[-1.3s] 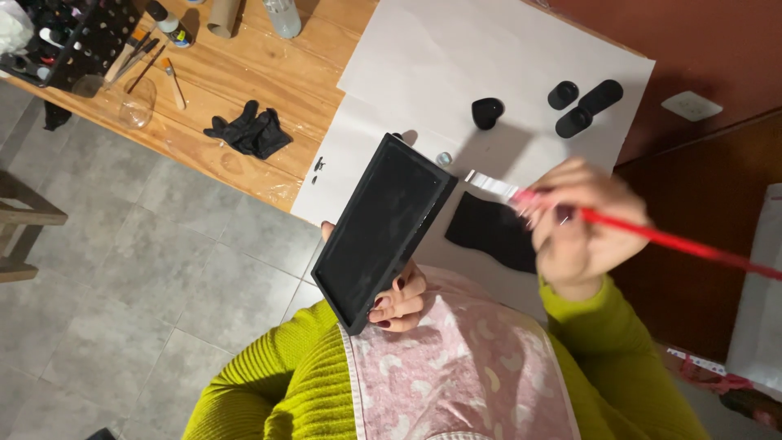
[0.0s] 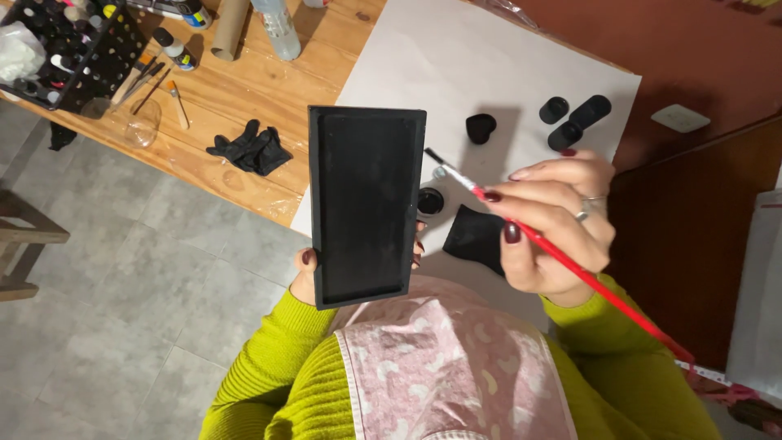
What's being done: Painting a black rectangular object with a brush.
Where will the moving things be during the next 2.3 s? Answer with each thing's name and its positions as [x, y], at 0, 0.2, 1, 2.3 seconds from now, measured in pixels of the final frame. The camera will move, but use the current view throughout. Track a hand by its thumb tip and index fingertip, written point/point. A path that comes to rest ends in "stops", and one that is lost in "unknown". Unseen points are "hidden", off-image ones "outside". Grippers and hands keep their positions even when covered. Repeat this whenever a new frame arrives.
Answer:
black rectangular tray: [365, 205] [367, 208] [366, 212] [379, 226]
red-handled paintbrush: [556, 254] [574, 285] [550, 302] [618, 121]
left hand: [281, 233]/[360, 243] [280, 236]/[361, 239] [299, 240]/[403, 214] [323, 281]/[407, 218]
right hand: [502, 226]/[493, 210] [504, 244]/[492, 231] [494, 259]/[481, 250] [562, 107]/[537, 124]

